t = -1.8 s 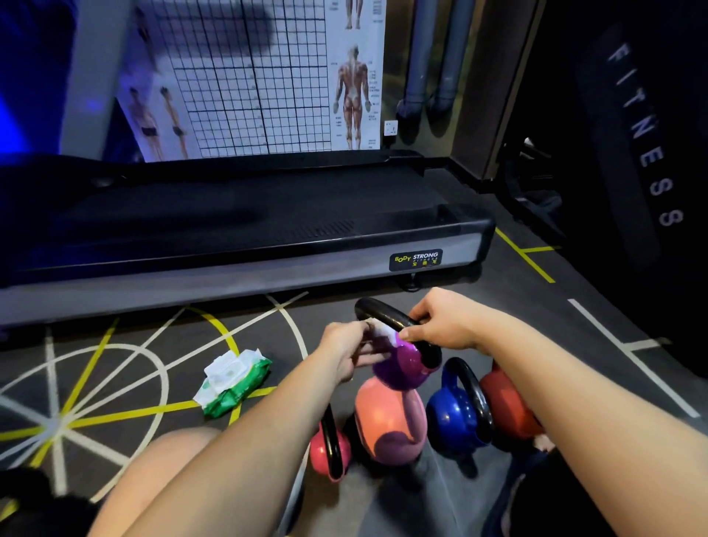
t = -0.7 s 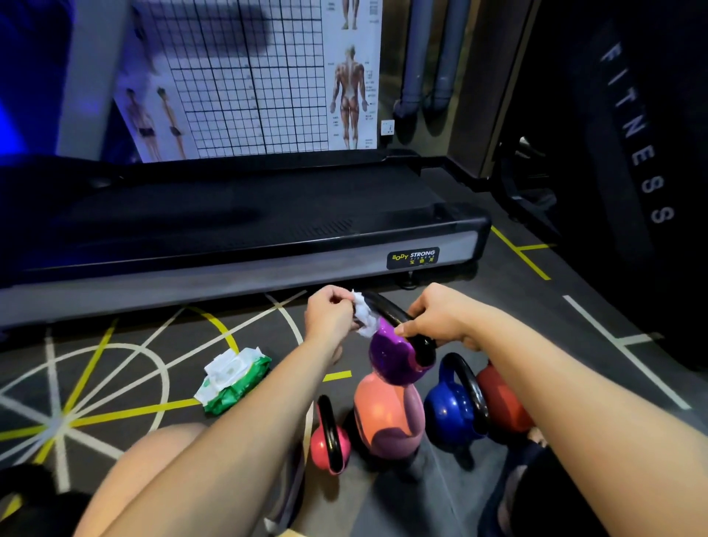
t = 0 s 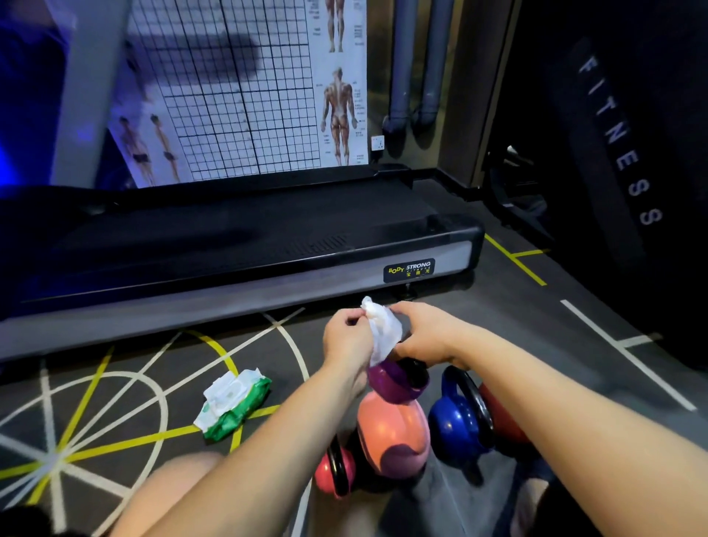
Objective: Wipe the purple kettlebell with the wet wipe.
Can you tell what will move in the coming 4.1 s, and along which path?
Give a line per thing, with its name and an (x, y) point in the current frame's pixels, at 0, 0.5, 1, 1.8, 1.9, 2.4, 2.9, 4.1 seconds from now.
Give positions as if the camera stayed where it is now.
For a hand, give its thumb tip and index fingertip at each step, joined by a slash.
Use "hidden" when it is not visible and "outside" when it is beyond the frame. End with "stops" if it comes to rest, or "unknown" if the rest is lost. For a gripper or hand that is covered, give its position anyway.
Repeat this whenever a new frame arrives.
purple kettlebell with black handle: (396, 371) (401, 371) (411, 365) stops
white wet wipe: (381, 329) (399, 324) (437, 325) (410, 328) (411, 322) (408, 324) (404, 300) (405, 302)
left hand: (371, 319)/(374, 313) (397, 321)/(390, 312) (411, 321)/(404, 318) (418, 311)/(402, 332) (415, 310)/(399, 333) (400, 314)/(404, 325) (402, 311)/(408, 325) (399, 311)/(413, 317)
right hand: (385, 351)/(383, 322) (396, 331)/(400, 341) (443, 328)/(446, 340) (410, 325)/(415, 333) (413, 317)/(414, 331) (407, 326)/(402, 330) (401, 305)/(397, 300) (400, 299)/(392, 307)

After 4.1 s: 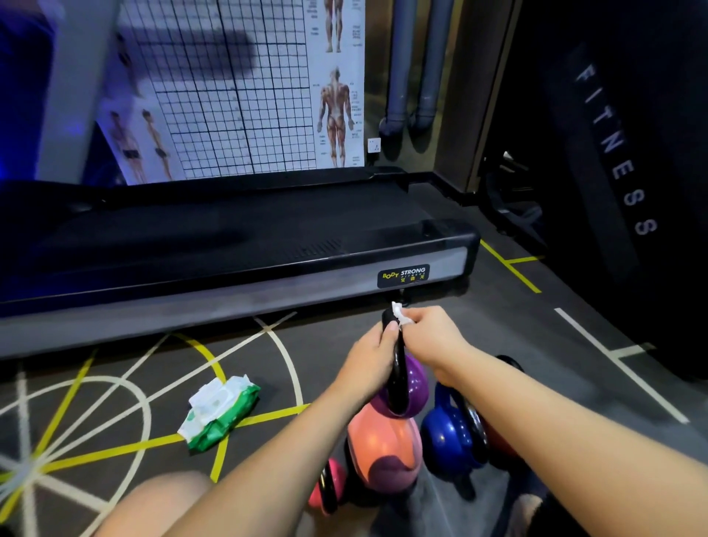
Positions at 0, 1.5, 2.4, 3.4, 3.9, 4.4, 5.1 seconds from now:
purple kettlebell with black handle: (400, 380) (398, 374) (394, 371) (385, 380) (395, 376) (403, 369) (400, 369)
white wet wipe: (399, 313) (406, 397) (399, 401) (392, 376) (423, 354) (445, 311) (433, 354)
left hand: (392, 322)/(407, 329) (389, 321)/(391, 339) (379, 324)/(382, 337) (398, 324)/(409, 308) (403, 326)/(379, 338) (410, 327)/(398, 346) (408, 337)/(412, 338)
right hand: (394, 311)/(386, 317) (419, 411)/(417, 427) (413, 414)/(394, 417) (376, 386)/(385, 381) (412, 368)/(425, 359) (446, 319)/(449, 323) (425, 349)/(435, 352)

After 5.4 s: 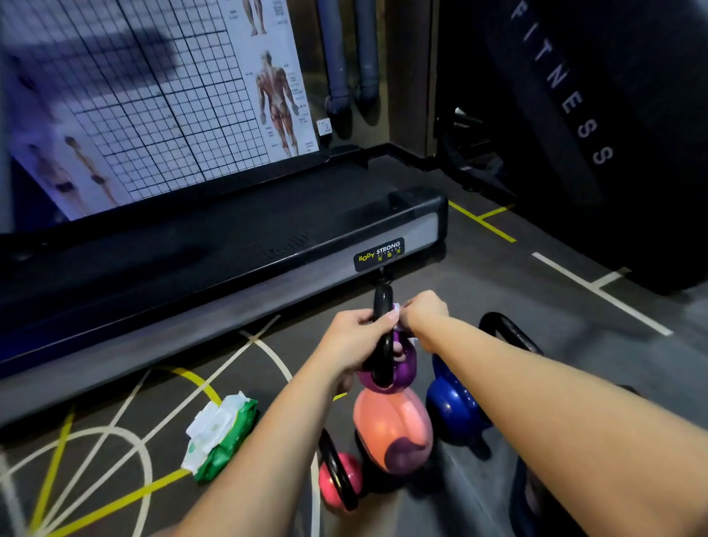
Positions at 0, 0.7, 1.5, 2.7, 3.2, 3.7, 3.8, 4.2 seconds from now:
purple kettlebell with black handle: (388, 358) (377, 362) (379, 364) (377, 385) (362, 379) (362, 380) (371, 370) (375, 370)
white wet wipe: (398, 317) (379, 292) (370, 282) (371, 300) (365, 324) (361, 352) (370, 359) (359, 388)
left hand: (397, 313)/(402, 326) (379, 311)/(391, 319) (377, 311)/(387, 321) (372, 311)/(376, 301) (362, 310)/(381, 326) (354, 315)/(362, 345) (356, 315)/(370, 344) (351, 313)/(359, 343)
right hand: (395, 313)/(401, 319) (388, 306)/(373, 294) (373, 289)/(364, 283) (379, 319)/(366, 307) (387, 351)/(356, 332) (385, 371)/(362, 366) (391, 387)/(366, 380) (387, 407)/(374, 412)

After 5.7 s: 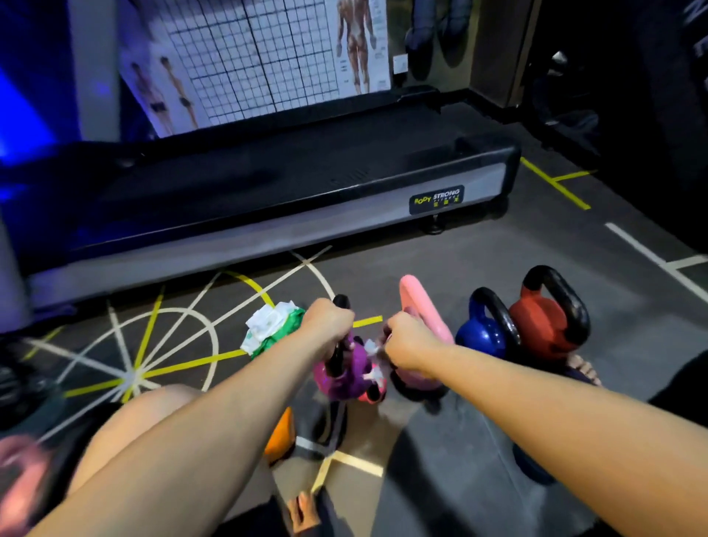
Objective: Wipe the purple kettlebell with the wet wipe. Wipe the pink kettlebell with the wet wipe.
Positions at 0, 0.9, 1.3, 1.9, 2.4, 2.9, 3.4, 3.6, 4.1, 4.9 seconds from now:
purple kettlebell with black handle: (342, 365) (320, 396) (333, 402) stops
small hot-pink kettlebell with black handle: (373, 385) (373, 385) (373, 385) (378, 385) (408, 405) (425, 330) (439, 280) (441, 281) (433, 285) (431, 285)
white wet wipe: (374, 354) (387, 363) (406, 375) (434, 345) (429, 310) (491, 243) (515, 261) (504, 267) (482, 272) (510, 296)
left hand: (347, 328)/(348, 333) (310, 384)/(313, 386) (351, 360)/(337, 346) (374, 326)/(366, 359) (417, 355)/(402, 369) (434, 260)/(430, 291) (446, 211)/(435, 243) (452, 220)/(441, 248) (432, 221)/(423, 258) (428, 223)/(420, 249)
right hand: (384, 350)/(383, 352) (395, 354)/(388, 356) (408, 372)/(409, 375) (430, 336)/(437, 342) (435, 301)/(428, 303) (512, 241)/(494, 238) (526, 255)/(515, 251) (505, 262)/(512, 269) (488, 272)/(481, 272) (535, 291)/(517, 282)

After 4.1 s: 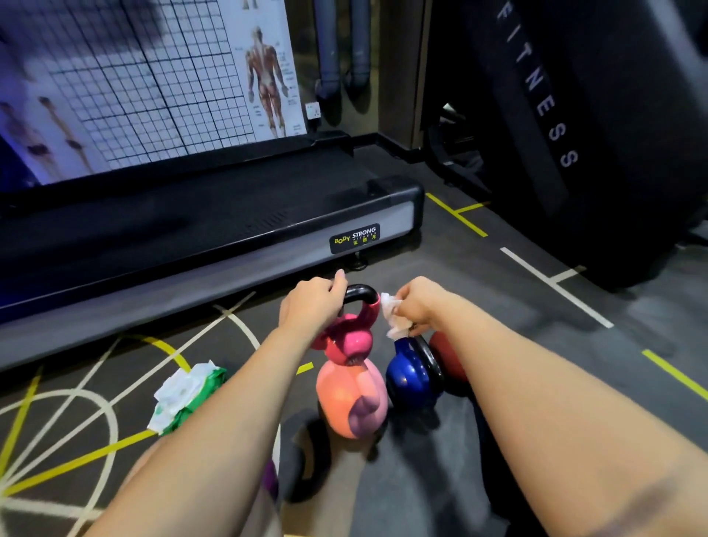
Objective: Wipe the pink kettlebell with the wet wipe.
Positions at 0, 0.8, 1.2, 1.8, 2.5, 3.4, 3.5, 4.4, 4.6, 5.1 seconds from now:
white wet wipe: (394, 314) (416, 341) (379, 322) (365, 301) (365, 332) (372, 324) (374, 323) (372, 295) (368, 301) (359, 288)
left hand: (341, 271)/(335, 308) (336, 274)/(334, 298) (343, 272)/(337, 299) (326, 276)/(327, 307) (324, 280)/(327, 312) (338, 276)/(335, 309) (341, 276)/(336, 305) (357, 310)/(362, 291) (355, 309)/(347, 256) (358, 324)/(337, 250)
right hand: (399, 314)/(393, 315) (436, 334)/(420, 327) (387, 312)/(375, 304) (372, 293)/(367, 285) (369, 328)/(355, 313) (375, 325)/(362, 302) (375, 326)/(360, 303) (383, 292)/(369, 275) (377, 298)/(359, 278) (370, 286)/(371, 264)

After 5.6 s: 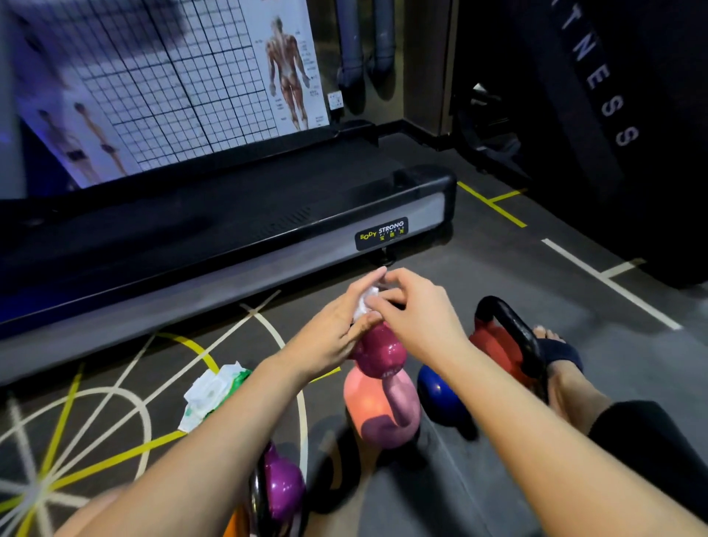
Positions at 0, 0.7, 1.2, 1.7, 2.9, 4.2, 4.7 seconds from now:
white wet wipe: (366, 303) (378, 292) (361, 306) (333, 314) (346, 339) (324, 313) (361, 379)
left hand: (380, 311)/(383, 268) (383, 322)/(384, 303) (356, 311)/(365, 297) (320, 316)/(326, 316) (343, 344)/(355, 328) (317, 323)/(319, 315) (356, 382)/(358, 393)
right hand: (372, 299)/(374, 284) (389, 324)/(389, 311) (382, 325)/(389, 317) (362, 329)/(372, 320) (391, 321)/(406, 316) (390, 322)/(398, 316) (403, 329)/(393, 311)

